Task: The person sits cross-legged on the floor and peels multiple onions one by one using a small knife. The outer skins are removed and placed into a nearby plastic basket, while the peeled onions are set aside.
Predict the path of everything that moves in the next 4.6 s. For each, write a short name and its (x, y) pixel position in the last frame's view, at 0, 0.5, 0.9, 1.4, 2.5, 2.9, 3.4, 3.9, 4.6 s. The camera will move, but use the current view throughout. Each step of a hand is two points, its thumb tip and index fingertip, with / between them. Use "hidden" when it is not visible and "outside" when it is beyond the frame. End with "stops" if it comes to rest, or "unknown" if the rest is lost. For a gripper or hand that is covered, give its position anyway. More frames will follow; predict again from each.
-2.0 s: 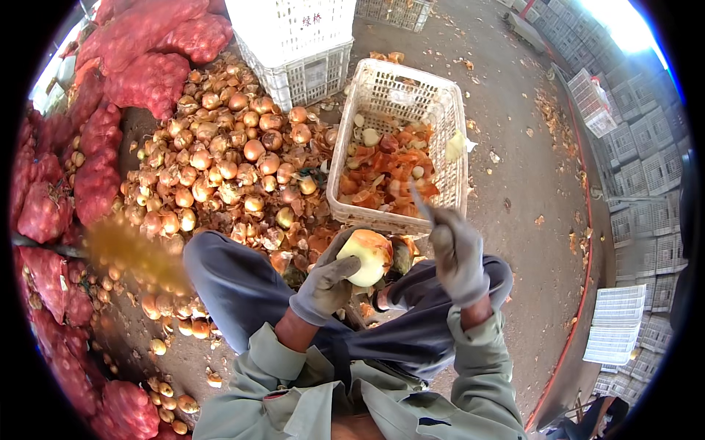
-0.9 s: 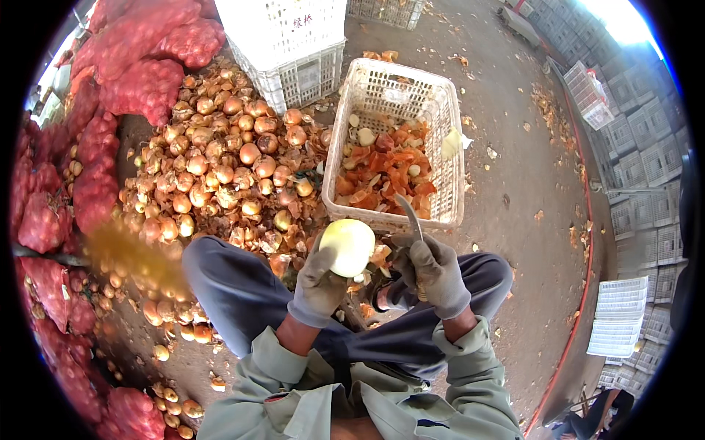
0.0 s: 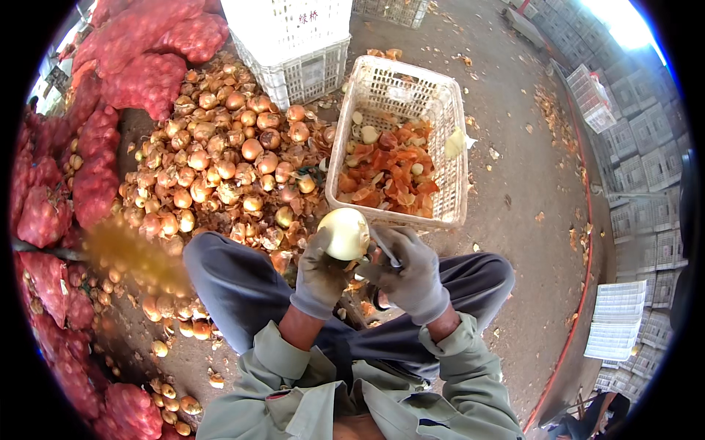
peeled pale onion: (344, 233) (344, 237) (368, 230) (343, 86) hidden hidden hidden hidden hidden
small curved knife: (384, 249) (432, 201) (400, 204) (385, 79) (345, 163) (350, 164) (349, 171) (340, 184) (339, 184)
left hand: (316, 231)/(342, 221) (360, 254)/(330, 213) (358, 258)/(339, 217) (293, 249)/(290, 230) (225, 333)/(221, 334) (208, 333)/(203, 336) (185, 261)/(174, 253) (189, 245)/(170, 241) (224, 249)/(199, 246)
right hand: (367, 265)/(379, 230) (414, 230)/(423, 198) (393, 224)/(375, 218) (384, 91)/(364, 109) (357, 188)/(356, 172) (362, 189)/(360, 173) (359, 194)/(355, 178) (351, 199)/(349, 185) (351, 199)/(349, 185)

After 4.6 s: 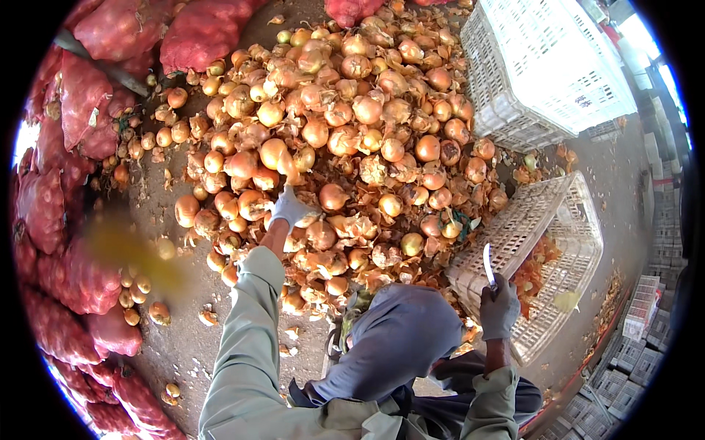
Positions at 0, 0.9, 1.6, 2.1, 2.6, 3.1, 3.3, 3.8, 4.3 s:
small curved knife: (489, 268) (568, 294) (567, 352) (546, 356) (509, 383) (512, 384) (511, 385) (501, 387) (496, 389)
large brown-skinned onion: hidden (525, 322) (531, 352) (496, 378) (505, 363) (513, 373) (515, 377) (516, 372) (491, 365)
left hand: (317, 212)/(288, 185) (536, 310)/(529, 302) (477, 331)/(489, 325) (509, 352)/(509, 349) (510, 351)/(519, 327) (519, 365)/(528, 344) (520, 365)/(529, 353) (512, 369)/(529, 344) (498, 354)/(505, 336)
right hand: (489, 290)/(496, 277) (497, 339)/(536, 302) (546, 368)/(546, 343) (529, 379)/(526, 357) (504, 402)/(503, 398) (511, 403)/(506, 402) (506, 401)/(506, 401) (499, 400)/(480, 410) (495, 404)/(495, 406)

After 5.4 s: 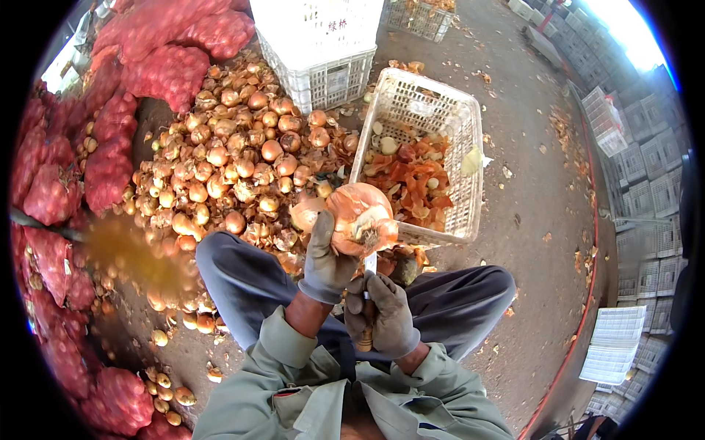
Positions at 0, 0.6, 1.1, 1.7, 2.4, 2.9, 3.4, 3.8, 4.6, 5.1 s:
small curved knife: (370, 264) (405, 204) (429, 208) (444, 191) (456, 197) (445, 203) (392, 247) (377, 249) (366, 241) (420, 214)
large brown-skinned onion: (359, 219) (368, 224) (352, 210) (333, 203) (317, 201) (391, 221) (361, 231) (367, 235) (373, 250) (367, 249)
left hand: (318, 215)/(349, 197) (353, 256)/(339, 184) (349, 227)/(330, 187) (310, 209)/(322, 191) (279, 206)/(322, 190) (368, 244)/(359, 204) (337, 239)/(361, 207) (360, 251)/(370, 218) (355, 275)/(364, 223) (352, 276)/(355, 213)
right hand: (375, 280)/(361, 287) (420, 223)/(384, 237) (389, 261)/(403, 206) (421, 221)/(429, 194) (445, 206)/(453, 190) (435, 229)/(406, 221) (400, 262)/(403, 227) (400, 267)/(411, 218) (409, 254)/(417, 213) (430, 244)/(441, 212)

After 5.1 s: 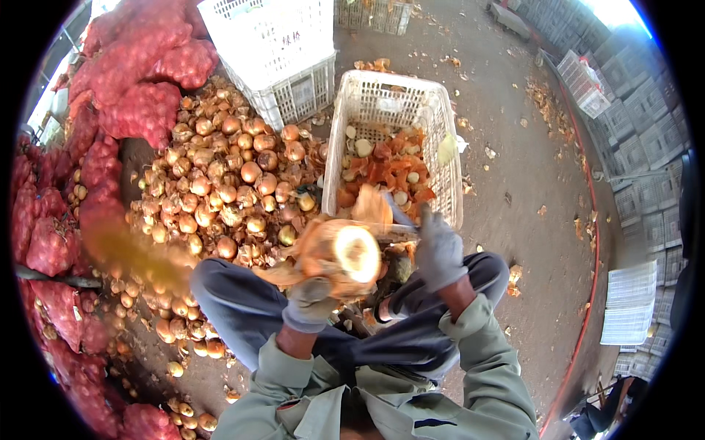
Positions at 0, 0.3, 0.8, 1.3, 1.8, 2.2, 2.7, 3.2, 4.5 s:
small curved knife: (399, 212) (394, 213) (393, 243) (371, 256) (372, 256) (359, 254) (362, 246) (377, 246) (422, 188)
large brown-skinned onion: (340, 257) (340, 240) (343, 228) (338, 222) (341, 226) (330, 220) (337, 221) (334, 225) (355, 288)
left hand: (325, 286)/(326, 223) (318, 271)/(329, 218) (321, 241)/(329, 218) (315, 221)/(333, 210) (317, 226)/(333, 215) (303, 218)/(324, 204) (315, 224)/(330, 210) (313, 229)/(332, 217) (343, 287)/(334, 270)
right hand: (414, 240)/(420, 207) (386, 246)/(370, 241) (374, 260)/(385, 222) (374, 270)/(375, 248) (379, 270)/(377, 249) (379, 269)/(377, 240) (371, 263)/(377, 236) (392, 258)/(370, 271) (417, 196)/(420, 175)

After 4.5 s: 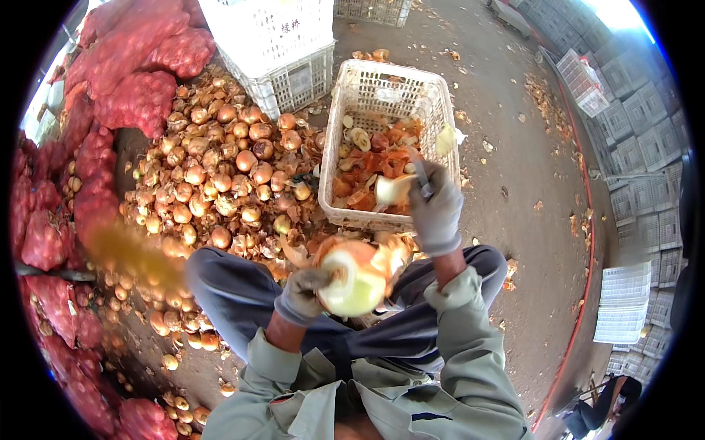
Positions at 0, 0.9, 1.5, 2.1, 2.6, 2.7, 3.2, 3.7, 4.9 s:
small curved knife: (422, 178) (355, 249) (358, 251) (365, 229) (392, 231) (406, 220) (420, 246) (391, 232) (393, 221)
large brown-skinned onion: (352, 278) (321, 231) (327, 236) (326, 234) (342, 251) (346, 260) (346, 251) (347, 245) (344, 251)
left hand: (340, 277)/(331, 260) (290, 238)/(330, 218) (294, 238)/(331, 220) (296, 235)/(335, 222) (306, 248)/(341, 228) (311, 254)/(343, 230) (307, 239)/(344, 227) (314, 232)/(342, 223) (315, 245)/(341, 231)
right hand: (416, 186)/(420, 165) (372, 264)/(371, 239) (380, 265)/(377, 245) (383, 245)/(367, 255) (373, 246)/(383, 214) (377, 248)/(380, 220) (386, 260)/(386, 247) (363, 263)/(378, 217) (372, 254)/(377, 237)

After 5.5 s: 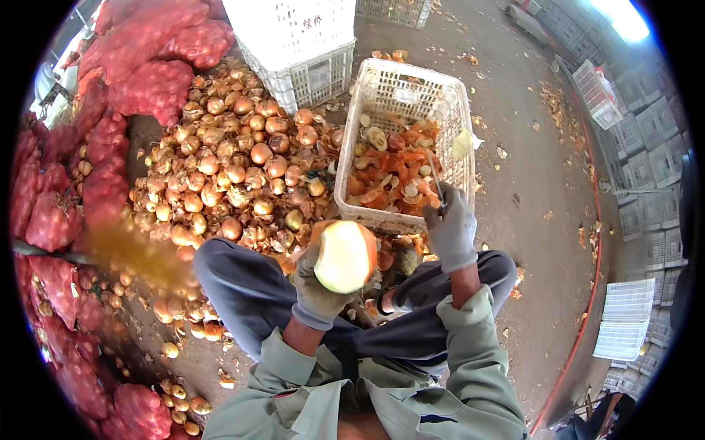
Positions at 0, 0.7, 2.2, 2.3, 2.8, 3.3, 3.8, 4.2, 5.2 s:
small curved knife: (436, 184) (366, 253) (369, 253) (369, 251) (398, 248) (451, 193) (432, 213) (427, 231) (370, 245)
large brown-skinned onion: (345, 255) (331, 229) (334, 239) (330, 238) (347, 246) (365, 284) (364, 258) (356, 257) (345, 230)
left hand: (309, 247)/(346, 231) (298, 242)/(334, 218) (297, 245)/(336, 222) (295, 243)/(333, 220) (307, 247)/(346, 224) (328, 285)/(365, 242) (322, 235)/(353, 226) (311, 236)/(352, 224) (314, 230)/(340, 212)
right hand: (428, 204)/(437, 194) (378, 274)/(380, 250) (378, 265)/(378, 242) (386, 261)/(372, 254) (382, 259)/(392, 223) (423, 208)/(426, 194) (400, 247)/(393, 236) (394, 257)/(392, 248) (391, 263)/(390, 241)

